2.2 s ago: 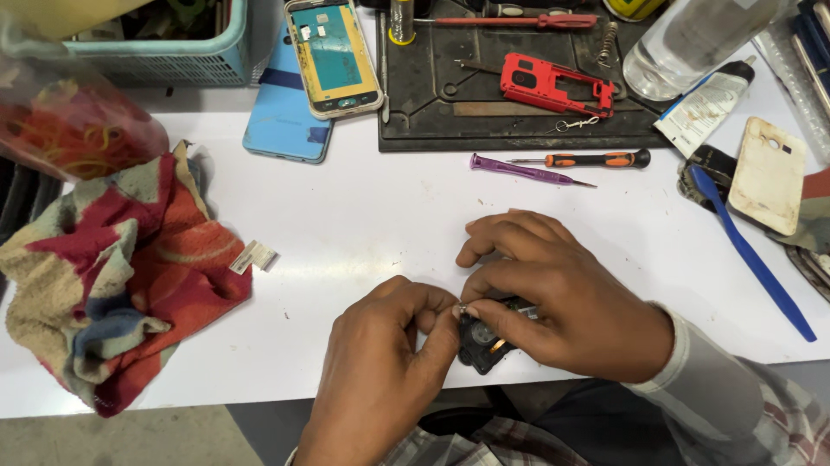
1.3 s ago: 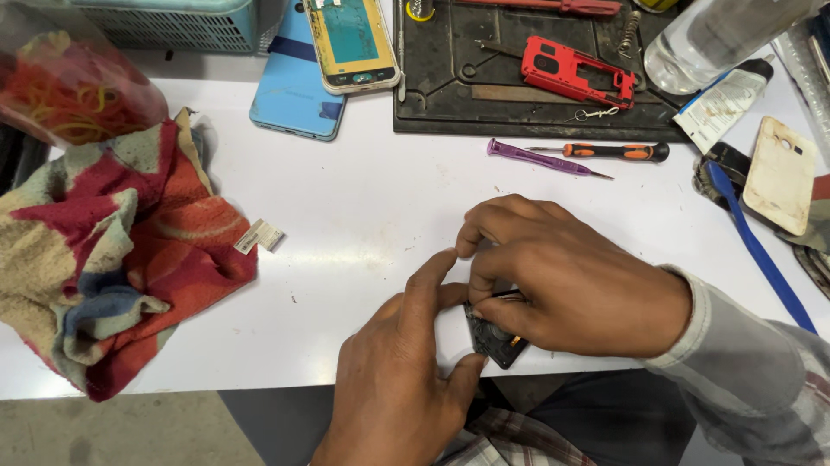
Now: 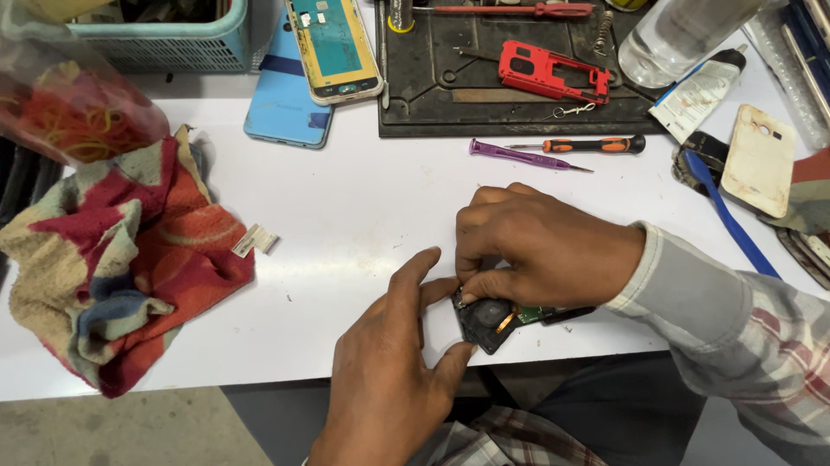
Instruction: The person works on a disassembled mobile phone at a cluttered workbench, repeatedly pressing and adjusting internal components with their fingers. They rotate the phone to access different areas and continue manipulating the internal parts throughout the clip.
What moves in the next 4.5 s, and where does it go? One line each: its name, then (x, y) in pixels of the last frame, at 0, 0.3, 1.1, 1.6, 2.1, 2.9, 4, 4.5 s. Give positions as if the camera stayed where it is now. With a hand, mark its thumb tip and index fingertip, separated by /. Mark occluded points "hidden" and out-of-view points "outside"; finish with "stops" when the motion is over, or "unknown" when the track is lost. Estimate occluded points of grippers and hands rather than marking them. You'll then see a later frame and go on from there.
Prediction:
disassembled black mobile phone: (503, 316) (504, 316) (501, 320) (500, 304) (519, 257) (519, 251) (515, 241) (519, 241)
left hand: (468, 358)/(432, 243) (473, 357)/(433, 243) (474, 357)/(434, 255) (487, 349)/(444, 257) (482, 330)/(466, 266) (480, 314)/(462, 261) (473, 305)/(459, 267) (485, 317)/(469, 284)
right hand: (470, 307)/(475, 284) (470, 308)/(472, 281) (470, 307)/(472, 287) (482, 284)/(478, 265) (523, 333)/(519, 304) (505, 326)/(507, 302) (505, 316)/(516, 308) (506, 318)/(519, 312)

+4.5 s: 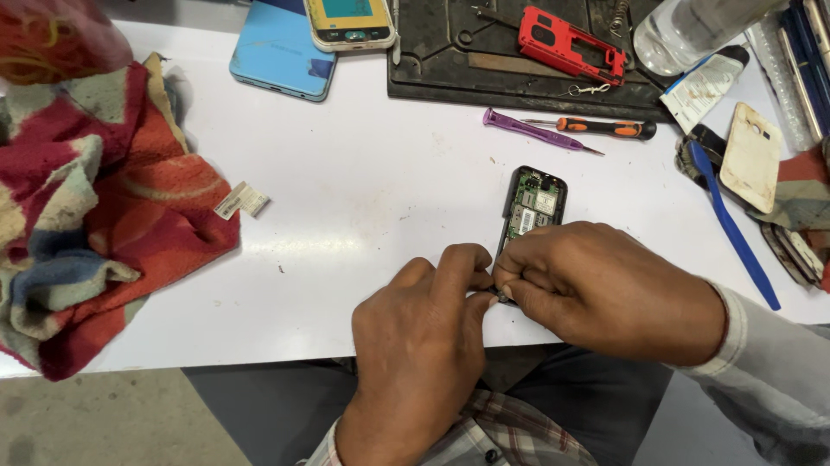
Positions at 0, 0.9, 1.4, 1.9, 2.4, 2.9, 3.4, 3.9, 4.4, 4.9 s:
disassembled black mobile phone: (529, 220) (533, 235) (525, 234) (525, 234) (524, 236) (527, 229) stops
left hand: (490, 297)/(479, 261) (491, 294)/(477, 264) (493, 296)/(479, 265) (488, 298)/(478, 265) (484, 304)/(478, 257) (488, 299)/(479, 258) (489, 297)/(479, 261) (488, 304)/(479, 255) (493, 304)/(479, 256) (475, 290)/(468, 244)
right hand: (509, 299)/(520, 294) (514, 321)/(511, 293) (519, 317)/(514, 294) (517, 320)/(510, 296) (519, 317)/(511, 296) (514, 303)/(519, 299) (528, 308)/(511, 296) (538, 311)/(518, 293) (523, 313)/(511, 296) (508, 312)/(501, 291)

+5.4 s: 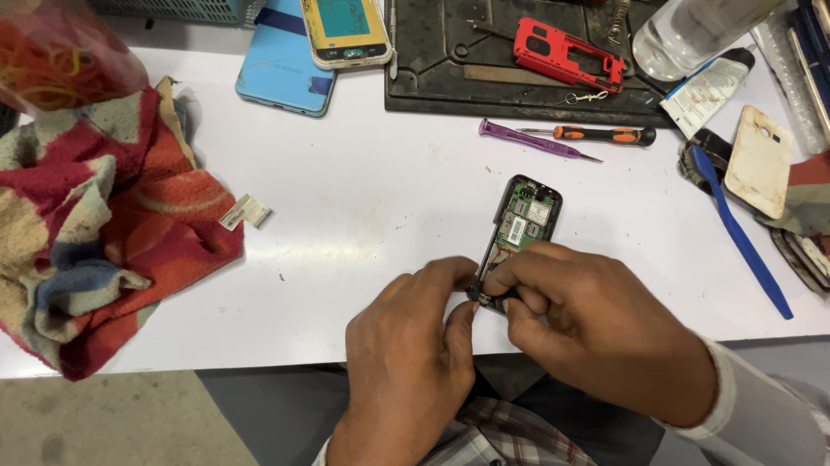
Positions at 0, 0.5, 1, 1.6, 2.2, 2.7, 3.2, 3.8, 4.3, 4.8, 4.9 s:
disassembled black mobile phone: (517, 237) (520, 246) (507, 250) (507, 288) (492, 291) (487, 299) (489, 300) (483, 306) (489, 298) stops
left hand: (467, 307)/(468, 272) (458, 317)/(480, 295) (427, 318)/(458, 292) (406, 318)/(443, 297) (445, 354)/(449, 256) (467, 357)/(451, 250) (471, 353)/(451, 251) (470, 348)/(448, 232) (470, 347)/(436, 222) stops
right hand: (513, 321)/(497, 296) (587, 277)/(578, 262) (571, 268)/(564, 210) (547, 313)/(515, 227) (506, 357)/(467, 306) (501, 350)/(472, 300) (508, 351)/(469, 303) (487, 300)/(468, 278) (479, 293)/(469, 273) (487, 291)/(483, 278) (486, 291)/(482, 278)

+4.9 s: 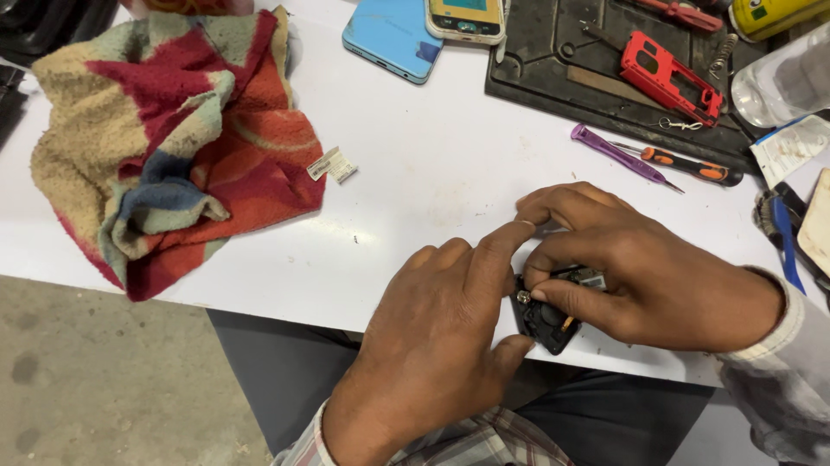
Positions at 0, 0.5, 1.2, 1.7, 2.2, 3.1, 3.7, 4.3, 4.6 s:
disassembled black mobile phone: (558, 306) (562, 296) (563, 293) (557, 312) (554, 308) (571, 300) (573, 299) (579, 295) (579, 295)
left hand: (525, 349)/(523, 221) (526, 348)/(522, 218) (525, 351)/(525, 217) (526, 349)/(522, 216) (528, 348)/(527, 225) (522, 334)/(528, 220) (522, 324)/(534, 215) stops

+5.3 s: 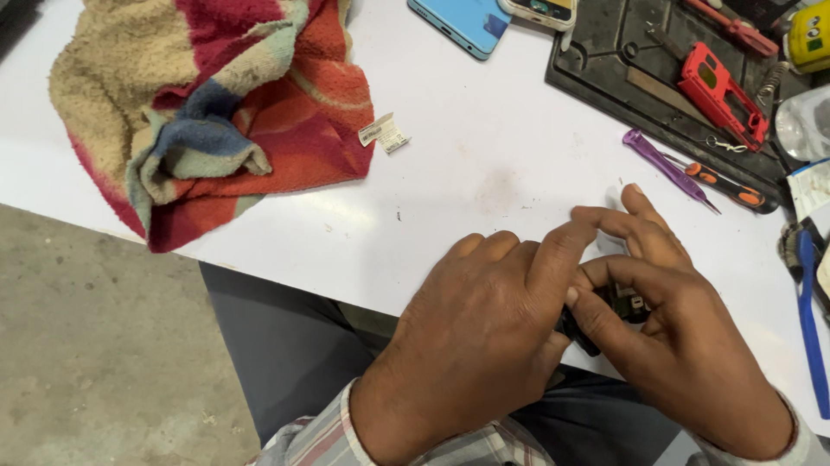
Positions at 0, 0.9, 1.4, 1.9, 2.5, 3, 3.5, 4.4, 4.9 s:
disassembled black mobile phone: (615, 304) (590, 309) (599, 301) (593, 306) (600, 310) (601, 309) (605, 304) (610, 307) (599, 312)
left hand: (550, 327)/(581, 217) (548, 348)/(568, 232) (548, 347)/(563, 234) (545, 351)/(567, 239) (563, 359)/(569, 284) (548, 329)/(560, 269) (551, 305)/(547, 291) (573, 303)/(563, 292) (570, 296)/(550, 250)
right hand: (570, 302)/(569, 300) (610, 373)/(568, 288) (584, 351)/(574, 281) (584, 353)/(569, 288) (592, 357)/(573, 290) (598, 355)/(579, 288) (612, 364)/(627, 307) (608, 362)/(638, 303) (570, 370)/(591, 306)

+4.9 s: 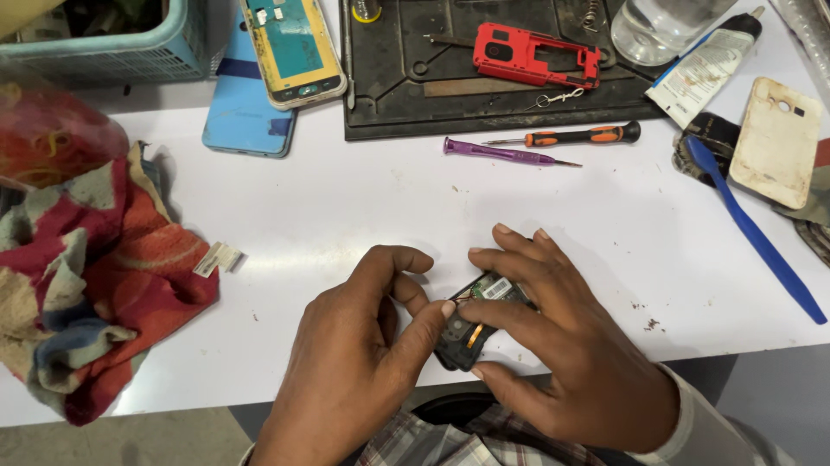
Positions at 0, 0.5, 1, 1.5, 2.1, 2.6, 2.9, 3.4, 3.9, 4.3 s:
disassembled black mobile phone: (481, 312) (473, 314) (472, 307) (469, 309) (465, 310) (471, 308) (471, 306) (481, 311) (500, 293) (491, 304)
left hand: (441, 311)/(423, 272) (439, 306)/(424, 261) (432, 380)/(403, 280) (446, 371)/(400, 270) (464, 364)/(404, 265) (469, 365)/(431, 293) (471, 362)/(429, 309) (461, 368)/(442, 322) (456, 371)/(433, 314) (457, 374)/(445, 327)
right hand: (480, 374)/(463, 312) (470, 365)/(458, 294) (477, 359)/(461, 285) (474, 353)/(454, 281) (460, 300)/(453, 291) (471, 299)/(463, 287) (460, 295)/(454, 283) (498, 368)/(447, 301) (540, 336)/(507, 278) (501, 371)/(474, 291)

